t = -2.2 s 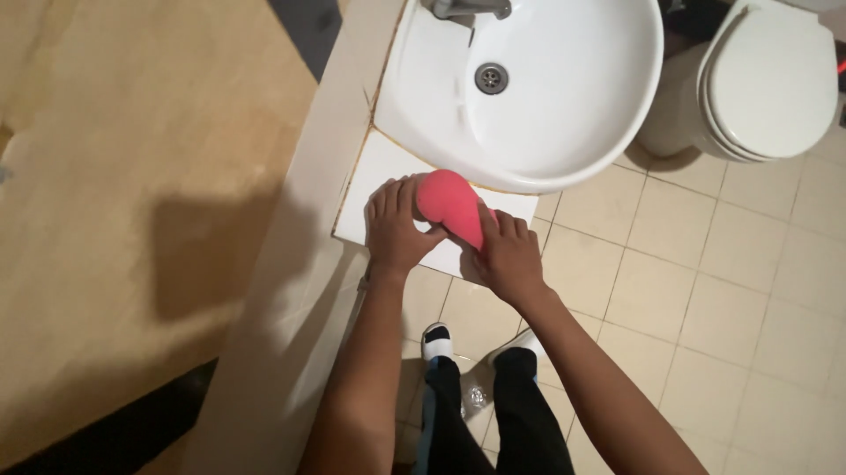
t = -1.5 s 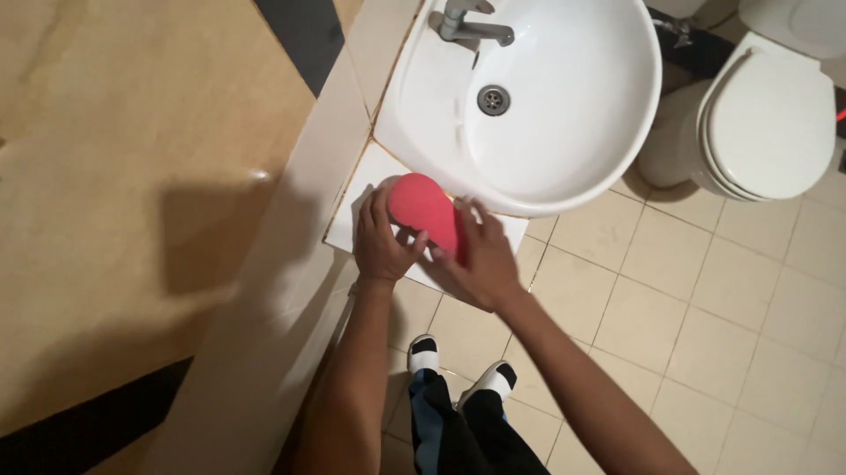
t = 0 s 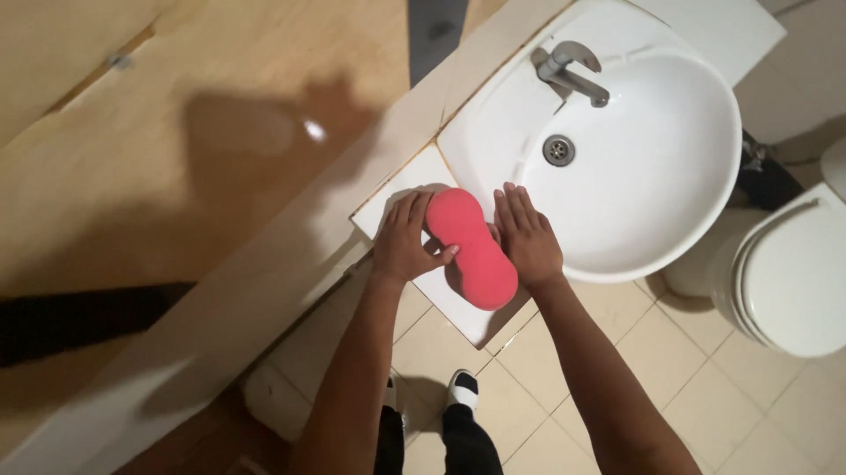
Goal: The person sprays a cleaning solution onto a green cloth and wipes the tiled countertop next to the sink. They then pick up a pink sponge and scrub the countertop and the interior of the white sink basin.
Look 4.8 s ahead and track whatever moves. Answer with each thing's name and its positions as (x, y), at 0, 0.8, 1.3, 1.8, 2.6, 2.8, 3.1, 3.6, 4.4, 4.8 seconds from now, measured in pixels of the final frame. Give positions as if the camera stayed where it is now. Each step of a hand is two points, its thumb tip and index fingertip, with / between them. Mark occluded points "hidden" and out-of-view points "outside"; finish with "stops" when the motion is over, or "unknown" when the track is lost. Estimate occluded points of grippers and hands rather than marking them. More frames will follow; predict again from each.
pink sponge: (472, 248) (450, 248) (425, 182) (425, 254) (424, 254) (412, 191) (427, 231) (417, 185) (428, 211) (429, 232)
left hand: (456, 247)/(429, 193) (478, 273)/(461, 232) (436, 211)/(442, 170) (430, 286)/(444, 244) (429, 279)/(443, 243) (415, 214)/(434, 180) (438, 262)/(441, 220) (427, 208)/(437, 171) (440, 235)/(447, 195) (448, 258)/(451, 216)
right hand: (493, 226)/(500, 193) (483, 255)/(493, 215) (479, 265)/(489, 221) stops

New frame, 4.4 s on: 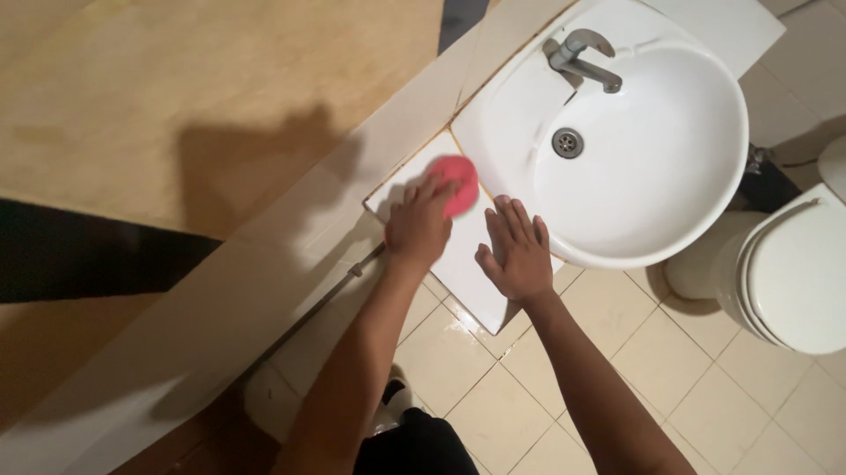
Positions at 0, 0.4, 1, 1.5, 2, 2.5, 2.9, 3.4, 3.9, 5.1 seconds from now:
pink sponge: (439, 198) (439, 219) (438, 187) (435, 228) (429, 174) (432, 230) (432, 179) (436, 229) (434, 185) (435, 232)
left hand: (450, 221)/(458, 182) (457, 244)/(460, 204) (455, 201)/(454, 153) (457, 245)/(449, 198) (436, 181)/(440, 135) (453, 237)/(438, 194) (443, 185)/(438, 142) (457, 238)/(444, 193) (444, 192)/(437, 147) (454, 241)/(438, 196)

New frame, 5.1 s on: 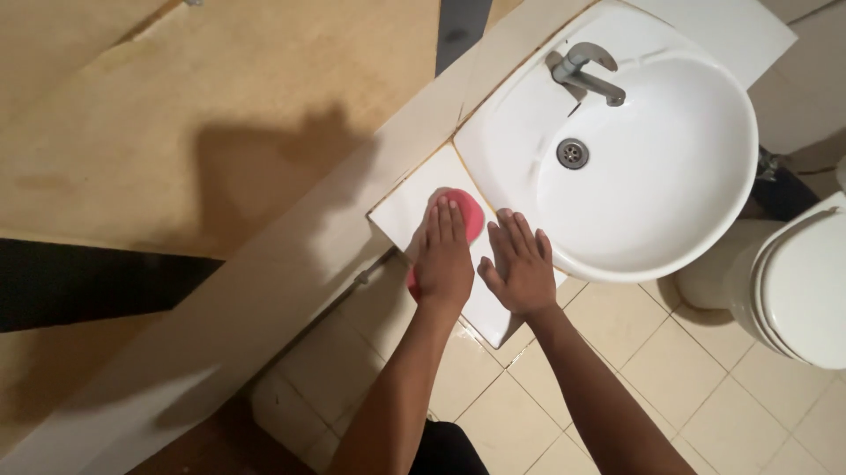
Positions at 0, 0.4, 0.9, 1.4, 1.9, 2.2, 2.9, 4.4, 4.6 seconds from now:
pink sponge: (447, 239) (445, 192) (444, 232) (436, 188) (439, 224) (441, 195) (442, 192) (447, 227) (446, 213)
left hand: (467, 248)/(450, 202) (456, 195)/(445, 152) (458, 243)/(448, 199) (447, 193)/(443, 151) (450, 227)/(448, 186) (453, 194)/(452, 155) (451, 192)/(452, 152) (463, 238)/(450, 189) (459, 217)/(453, 171)

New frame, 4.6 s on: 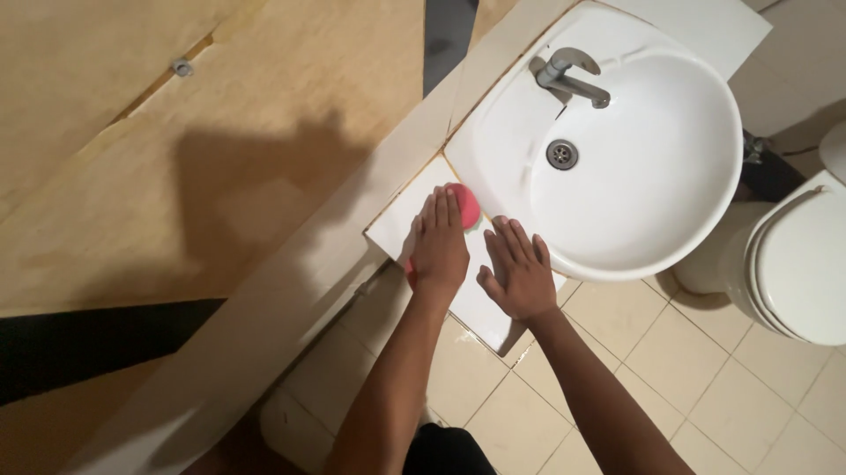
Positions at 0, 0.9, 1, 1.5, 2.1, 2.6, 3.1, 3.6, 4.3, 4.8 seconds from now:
pink sponge: (444, 231) (450, 222) (449, 218) (450, 253) (454, 243) (452, 241) (455, 243) (485, 257) (519, 297) (477, 222)
left hand: (457, 233)/(448, 190) (465, 224)/(449, 184) (466, 220)/(445, 180) (478, 254)/(446, 211) (473, 244)/(454, 202) (469, 243)/(468, 203) (481, 253)/(466, 203) (471, 228)/(449, 213) (451, 238)/(446, 209) (451, 237)/(438, 205)
right hand: (483, 271)/(491, 232) (482, 274)/(490, 233) (480, 272)/(489, 231) (481, 278)/(490, 236) (482, 274)/(492, 233) (483, 275)/(491, 234) (488, 276)/(494, 236) (489, 278)/(489, 230) (502, 327)/(505, 278) (457, 234)/(456, 199)

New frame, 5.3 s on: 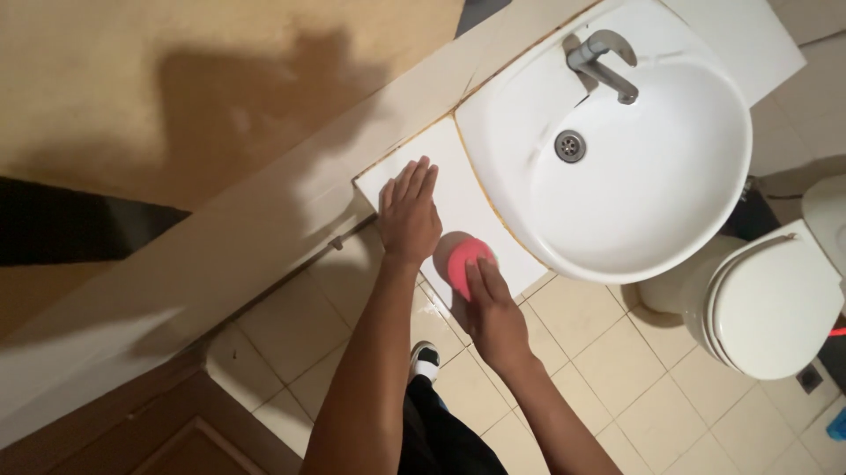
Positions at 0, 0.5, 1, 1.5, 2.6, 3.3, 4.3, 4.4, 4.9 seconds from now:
pink sponge: (481, 284) (478, 219) (477, 273) (475, 270) (471, 284) (511, 211) (470, 278) (468, 296) (481, 267)
right hand: (472, 306)/(470, 262) (454, 226)/(469, 184) (459, 288)/(472, 241) (454, 281)/(483, 235) (447, 294)/(473, 250) (496, 210)/(514, 169) (456, 284)/(466, 243) (456, 306)/(458, 264) (467, 280)/(471, 229)

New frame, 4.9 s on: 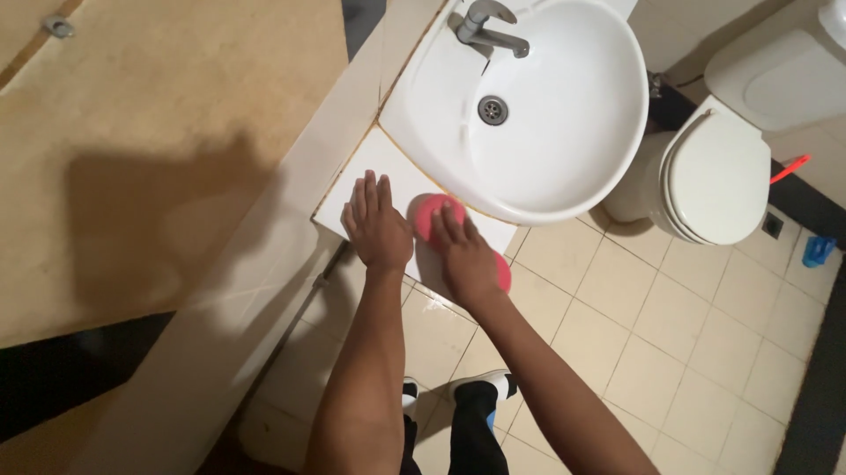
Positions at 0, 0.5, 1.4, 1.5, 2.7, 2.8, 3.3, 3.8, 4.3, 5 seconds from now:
pink sponge: (460, 241) (491, 244) (461, 263) (463, 273) (485, 189) stops
right hand: (454, 259)/(437, 212) (478, 254)/(473, 213) (447, 277)/(438, 237) (449, 284)/(438, 251) (464, 200)/(480, 152) (461, 201)/(481, 153) (460, 198)/(482, 153) (458, 194)/(480, 151) (459, 191)/(477, 148) (460, 195)/(481, 155)

